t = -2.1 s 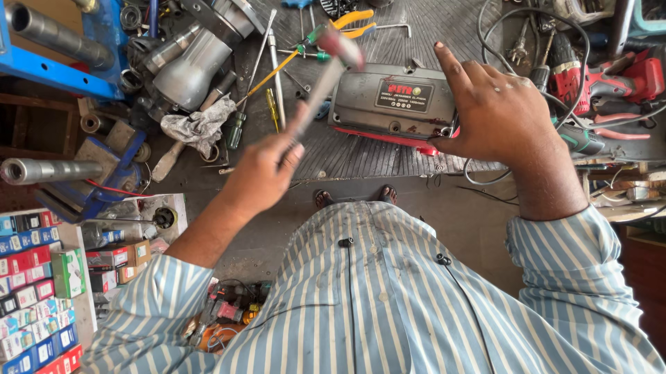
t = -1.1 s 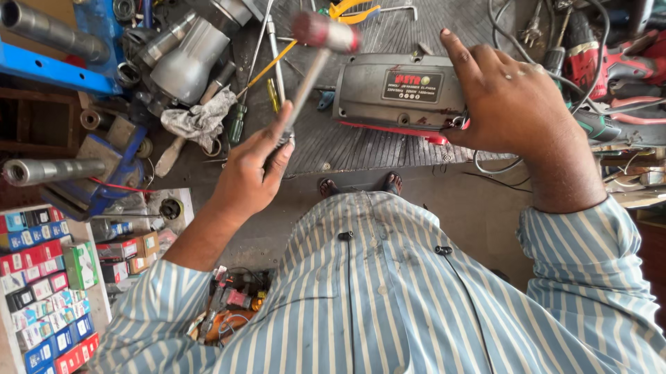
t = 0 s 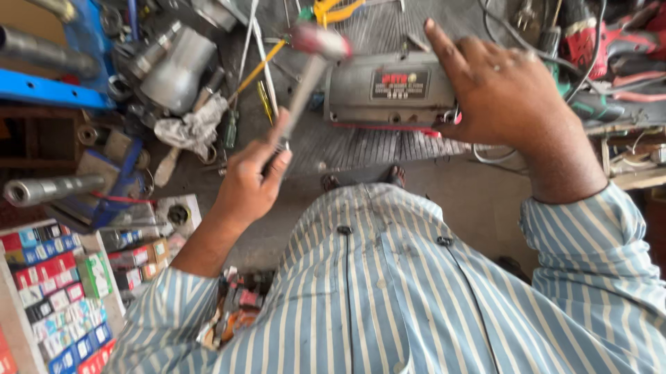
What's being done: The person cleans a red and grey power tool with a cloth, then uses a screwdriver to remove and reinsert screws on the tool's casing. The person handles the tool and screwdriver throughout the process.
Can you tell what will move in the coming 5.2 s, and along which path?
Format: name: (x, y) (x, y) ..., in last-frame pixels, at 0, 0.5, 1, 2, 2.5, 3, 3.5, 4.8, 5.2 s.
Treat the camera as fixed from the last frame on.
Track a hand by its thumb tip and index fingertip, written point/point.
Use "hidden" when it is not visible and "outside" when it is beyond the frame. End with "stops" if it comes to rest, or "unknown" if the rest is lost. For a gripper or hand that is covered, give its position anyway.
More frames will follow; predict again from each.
red-headed mallet with metal handle: (300, 98) (292, 98) (293, 91) (310, 118) (285, 124) (317, 118) (222, 119) (223, 112) (223, 112)
dirty grey cloth: (193, 128) (193, 128) (193, 128) (193, 128) (193, 128) (193, 128) (193, 128) (362, 135) (372, 164)
left hand: (292, 154)/(285, 113) (286, 153)/(277, 113) (289, 150)/(280, 109) (299, 167)/(320, 143) (296, 162)/(280, 123) (306, 163)/(303, 124) (225, 154)/(208, 135) (367, 202)/(357, 143) (368, 210)/(365, 165)
right hand: (433, 134)/(434, 19) (438, 132)/(431, 25) (432, 133)/(431, 22) (436, 135)/(431, 24) (434, 135)/(433, 23) (432, 137)/(430, 24) (454, 149)/(563, 69) (360, 141)/(347, 128) (415, 145)/(354, 129)

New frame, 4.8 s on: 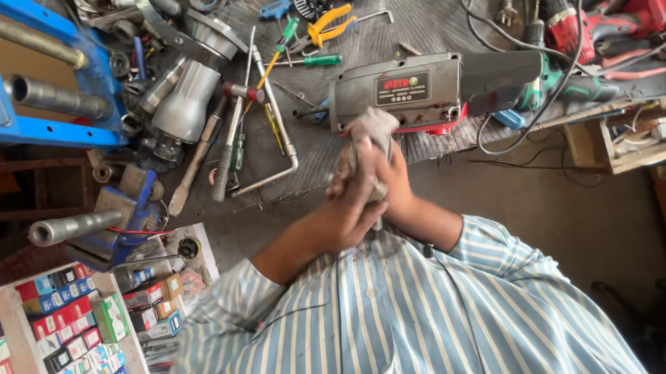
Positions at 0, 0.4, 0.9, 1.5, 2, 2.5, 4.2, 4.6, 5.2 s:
dirty grey cloth: (369, 140) (386, 165) (388, 231) (538, 137) (537, 133) (539, 127) (538, 157) (545, 149) (490, 113)
left hand: (383, 205)/(367, 148) (388, 208)/(381, 163) (383, 196)/(402, 235) (435, 154)/(422, 123) (439, 158)/(434, 111) (445, 165)/(418, 117) unknown
right hand: (369, 146)/(354, 136) (424, 141)/(361, 135) (385, 206)/(404, 132) (537, 131)/(571, 126) (532, 128)/(562, 115) (542, 117)/(571, 99) (562, 150)/(596, 153) (562, 143)/(618, 133) (502, 112)/(557, 67)

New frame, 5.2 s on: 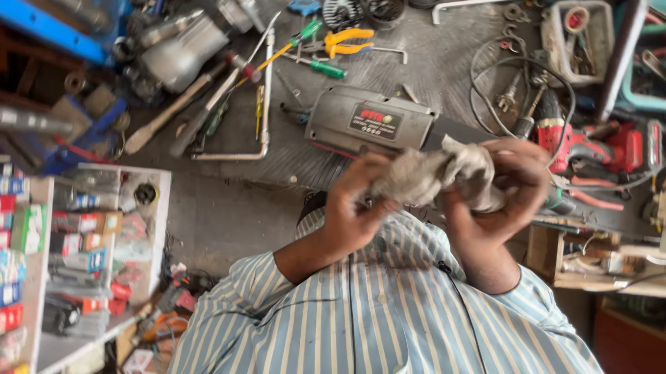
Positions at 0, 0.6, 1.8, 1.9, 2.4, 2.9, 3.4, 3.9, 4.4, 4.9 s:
dirty grey cloth: (435, 175) (500, 192) (418, 123) (407, 139) (409, 181) (307, 117) (369, 157) (429, 162) (300, 112) (322, 136)
left hand: (408, 201)/(404, 169) (433, 237)/(445, 207) (420, 162)/(431, 137) (410, 178)/(417, 164) (394, 185)/(397, 178) (300, 121)/(295, 105) (368, 178)/(374, 169) (391, 172)/(405, 159) (282, 112)/(285, 109) (327, 195)/(333, 155)
right hand: (449, 180)/(509, 159) (582, 192)/(505, 178) (456, 166)/(455, 140) (452, 174)/(454, 148) (454, 171)/(454, 140) (451, 165)/(450, 151) (427, 180)/(437, 159) (424, 185)/(437, 165) (433, 238)/(454, 218) (322, 127)/(310, 130)

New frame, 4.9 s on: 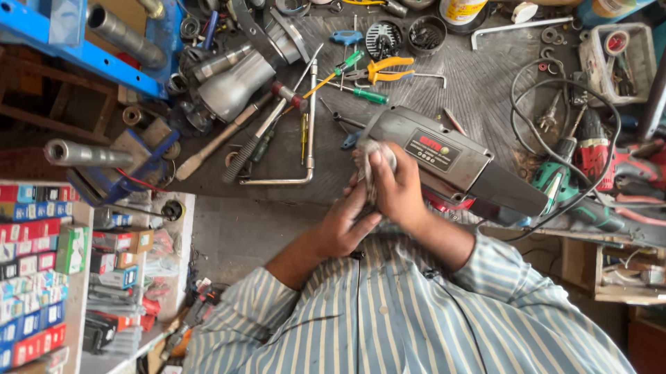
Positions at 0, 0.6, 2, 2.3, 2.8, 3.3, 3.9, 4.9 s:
dirty grey cloth: (375, 164) (356, 164) (348, 170) stops
small silver hex key: (429, 75) (429, 75) (426, 74) (418, 66) (421, 83) (436, 81) (582, 231) (547, 242)
small dark screw: hidden hidden hidden hidden (350, 23) (365, 22) hidden (488, 223)
left hand: (380, 220)/(382, 180) (348, 185)/(330, 165) (378, 43)/(370, 41) (372, 29)/(372, 35) (374, 48)/(366, 41) (350, 31)/(364, 29) (407, 218)/(410, 208) (477, 225)/(482, 214)
right hand: (375, 156)/(361, 157) (380, 137)/(354, 139) (443, 75)/(445, 56) (431, 77)/(427, 72) (446, 93)/(449, 88) (451, 101)/(462, 95) (619, 250)/(622, 243) (615, 258)/(609, 256)

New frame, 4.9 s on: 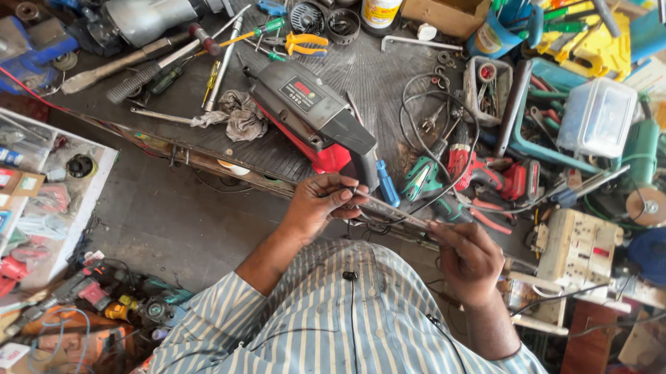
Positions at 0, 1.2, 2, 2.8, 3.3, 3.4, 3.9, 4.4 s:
small silver hex key: (399, 213) (372, 186) (383, 179) (384, 184) (390, 190) (395, 193) (395, 181) (393, 186)
small dark screw: (356, 191) (343, 153) (344, 156) hidden hidden hidden hidden hidden
left hand: (346, 191)/(353, 183) (339, 156)/(355, 162) (339, 156)/(352, 164) (372, 185)/(383, 187) (383, 177)/(391, 185) (383, 175)/(391, 186) (388, 169)/(388, 186) (380, 172)/(401, 176)
right hand: (445, 231)/(436, 225) (395, 218)/(398, 206) (416, 208)/(413, 194) (415, 203)/(411, 205) (427, 191)/(415, 204) (431, 188)/(411, 198) (417, 192)/(417, 187) (426, 201)/(415, 200)

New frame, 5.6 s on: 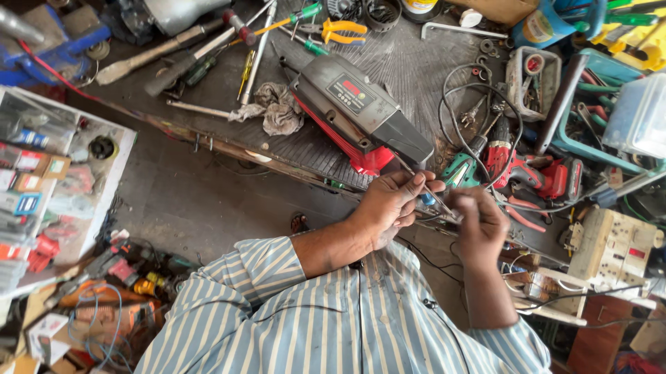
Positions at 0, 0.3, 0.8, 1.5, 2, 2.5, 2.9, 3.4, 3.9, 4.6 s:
small silver hex key: (431, 193) (426, 190) (418, 181) (422, 181) (431, 181) (442, 184) (439, 182) (439, 185) (446, 185) (445, 186)
left hand: (418, 174)/(429, 181) (408, 167)/(406, 182) (411, 188)/(402, 170) (415, 174)/(402, 170) (421, 166)/(446, 176) (425, 169)/(448, 180) (430, 173)/(448, 179) (425, 172)/(445, 178) (425, 166)/(447, 174) (420, 168)/(439, 175)
right hand: (461, 199)/(456, 194) (424, 201)/(432, 190) (413, 200)/(425, 196) (434, 212)/(446, 202) (475, 188)/(456, 191) (474, 189)/(478, 180) (466, 208)/(451, 215) (448, 221)/(470, 204) (471, 212)/(478, 204) (477, 195)/(458, 203)

